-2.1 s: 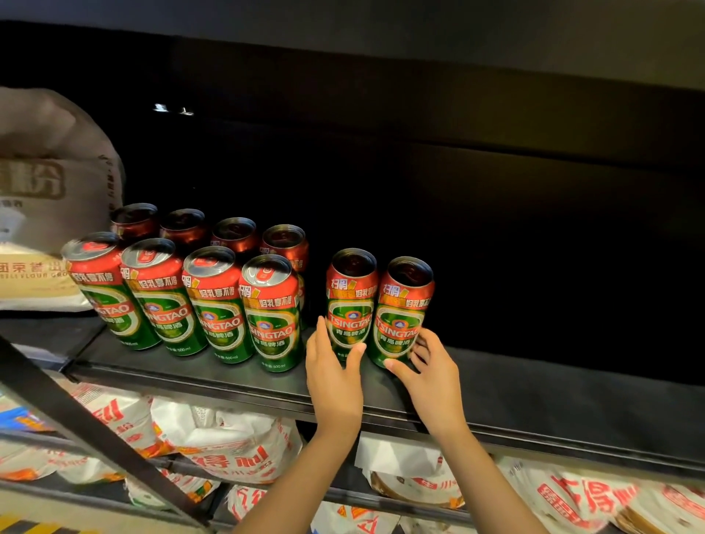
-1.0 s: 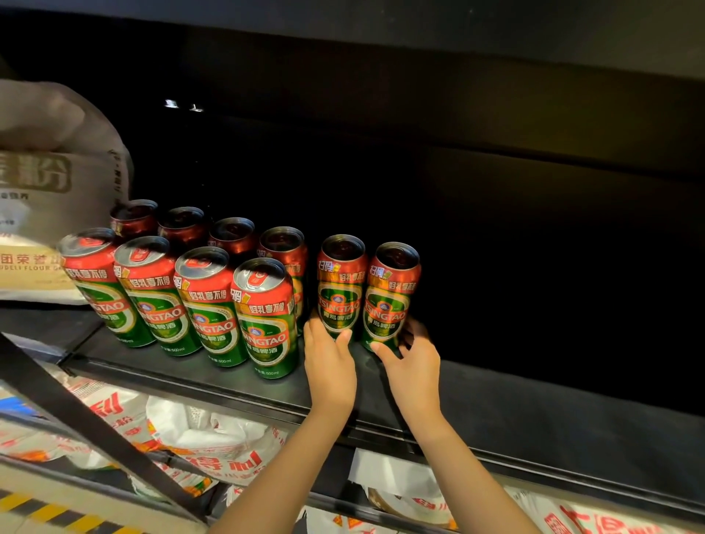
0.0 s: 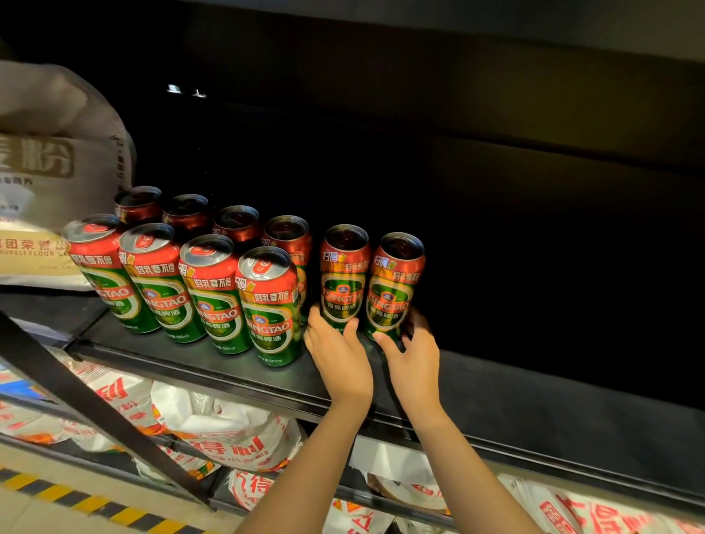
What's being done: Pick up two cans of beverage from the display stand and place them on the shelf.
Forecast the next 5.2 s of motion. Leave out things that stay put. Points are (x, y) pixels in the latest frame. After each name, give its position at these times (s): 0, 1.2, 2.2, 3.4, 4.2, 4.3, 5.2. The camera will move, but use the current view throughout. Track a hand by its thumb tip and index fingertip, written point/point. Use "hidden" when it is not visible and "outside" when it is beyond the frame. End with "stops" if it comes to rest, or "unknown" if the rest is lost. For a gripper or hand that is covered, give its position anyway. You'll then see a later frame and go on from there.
left hand: (352, 317)/(313, 303) outside unknown
right hand: (375, 331)/(396, 310) outside unknown

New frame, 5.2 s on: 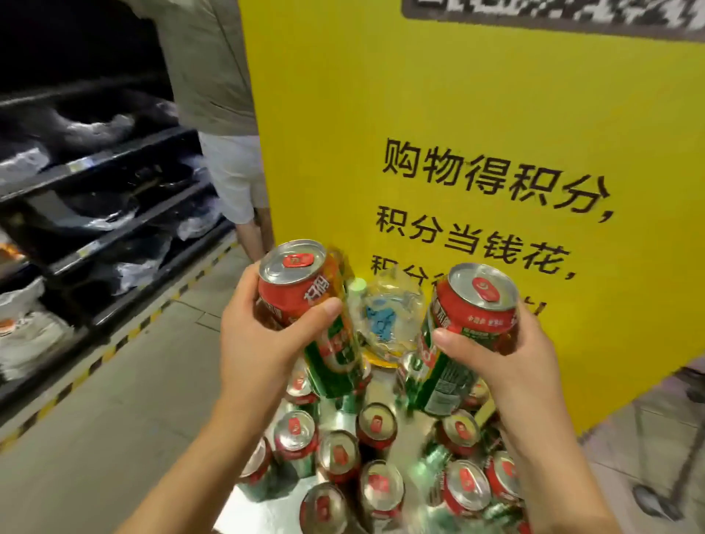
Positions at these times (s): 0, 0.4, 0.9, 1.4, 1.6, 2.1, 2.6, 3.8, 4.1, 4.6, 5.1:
tall green and red Tsingtao can: (312, 319) outside hidden hidden outside hidden outside outside outside outside outside
tall green and red Tsingtao can: (459, 339) outside hidden outside outside outside outside outside outside outside outside
left hand: (339, 309)/(308, 260) outside unknown
right hand: (435, 347)/(463, 284) outside unknown

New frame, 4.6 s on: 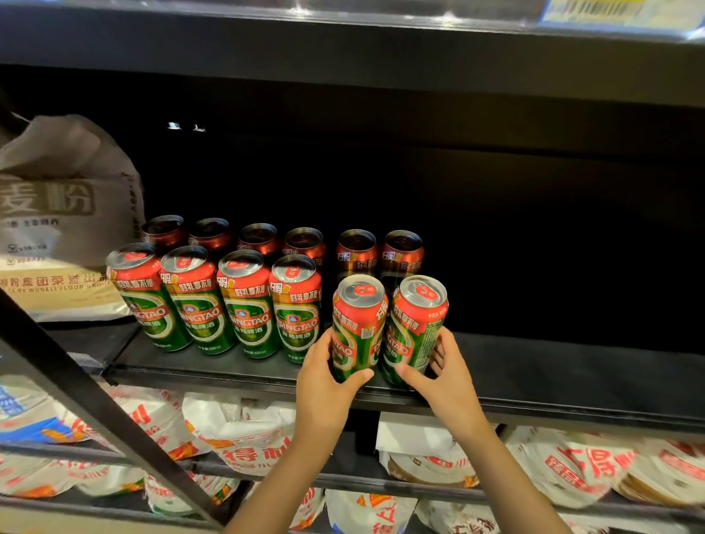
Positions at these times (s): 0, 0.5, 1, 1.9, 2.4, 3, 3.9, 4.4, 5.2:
tall green and red Tsingtao can: (357, 326) (355, 326) (356, 326) (351, 319) (348, 313) stops
tall green and red Tsingtao can: (413, 329) (412, 329) (408, 326) (402, 323) (397, 315) (397, 311) (395, 318) stops
left hand: (370, 372)/(338, 327) (372, 366)/(338, 325) (374, 364)/(330, 334) (364, 361)/(331, 342) (361, 352)/(327, 340) (355, 353)/(324, 336) (334, 452)/(345, 421) unknown
right hand: (392, 368)/(417, 324) (394, 370)/(415, 332) (388, 372)/(413, 332) (391, 370)/(410, 328) (385, 362)/(406, 326) (384, 358)/(410, 323) (440, 524)/(451, 483) unknown

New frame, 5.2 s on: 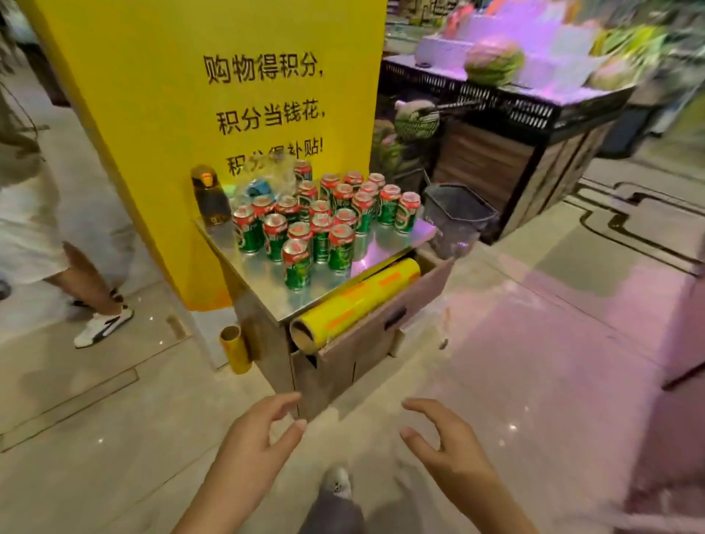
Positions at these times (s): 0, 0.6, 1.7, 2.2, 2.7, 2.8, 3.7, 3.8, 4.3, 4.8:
short green and red Tsingtao can: (340, 249) (340, 249) (341, 244) (342, 235) (272, 397) (258, 471) hidden hidden hidden hidden
short green and red Tsingtao can: (407, 212) (407, 212) (409, 207) (389, 203) (298, 268) (270, 309) outside hidden hidden hidden
left hand: (305, 417)/(306, 388) (376, 245)/(373, 236) (359, 235)/(335, 236) (360, 222)/(335, 225) (291, 361)/(232, 405) (275, 428)/(217, 485) unknown
right hand: (399, 427)/(397, 402) (416, 264)/(414, 257) (406, 217)/(406, 202) (385, 212)/(381, 194) (300, 290)/(280, 263) (280, 333)/(246, 308) unknown

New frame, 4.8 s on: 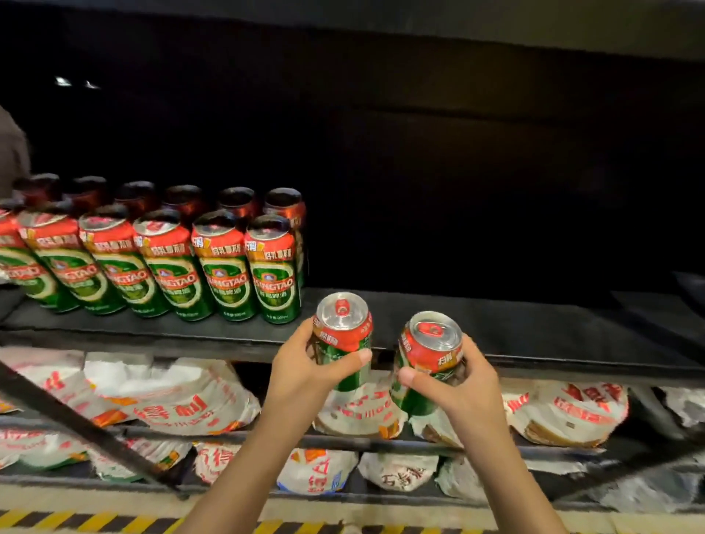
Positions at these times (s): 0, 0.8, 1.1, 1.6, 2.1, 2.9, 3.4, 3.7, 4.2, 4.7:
short green and red Tsingtao can: (343, 340) (338, 267) (339, 267) (339, 271) (341, 272) (344, 268) stops
short green and red Tsingtao can: (425, 361) (385, 269) (385, 272) (384, 273) (385, 272) (385, 271) stops
left hand: (372, 356)/(346, 320) (362, 272)/(338, 268) (361, 277)/(340, 264) (353, 290)/(339, 270) (354, 291)/(333, 271) (356, 285)/(333, 268) (363, 286)/(334, 269) (362, 286)/(335, 270) (361, 287)/(339, 270) (358, 286)/(342, 276)
right hand: (399, 378)/(422, 332) (368, 284)/(384, 254) (367, 289)/(386, 258) (365, 300)/(395, 262) (361, 298)/(388, 267) (360, 298)/(385, 271) (362, 296)/(385, 268) (364, 294)/(389, 265) (365, 293)/(392, 263) (371, 293)/(391, 265)

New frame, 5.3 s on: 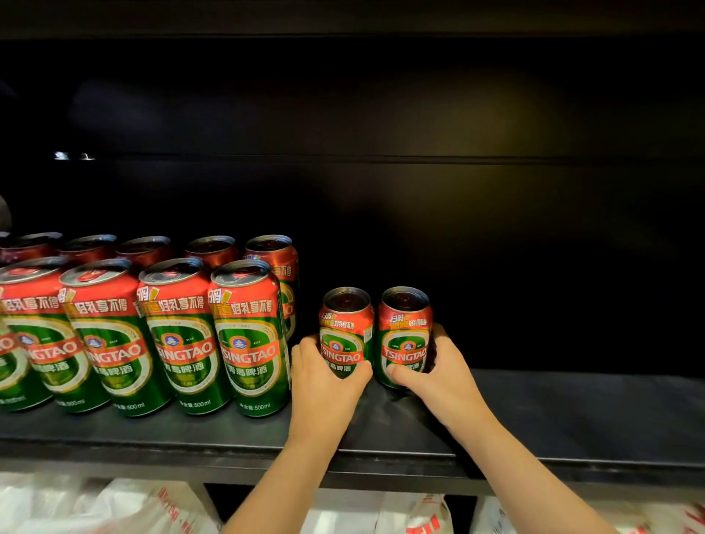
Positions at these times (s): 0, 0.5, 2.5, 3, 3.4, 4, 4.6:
short green and red Tsingtao can: (346, 333) (345, 332) (325, 327) hidden hidden hidden hidden
short green and red Tsingtao can: (403, 335) (402, 332) (378, 327) hidden hidden hidden hidden

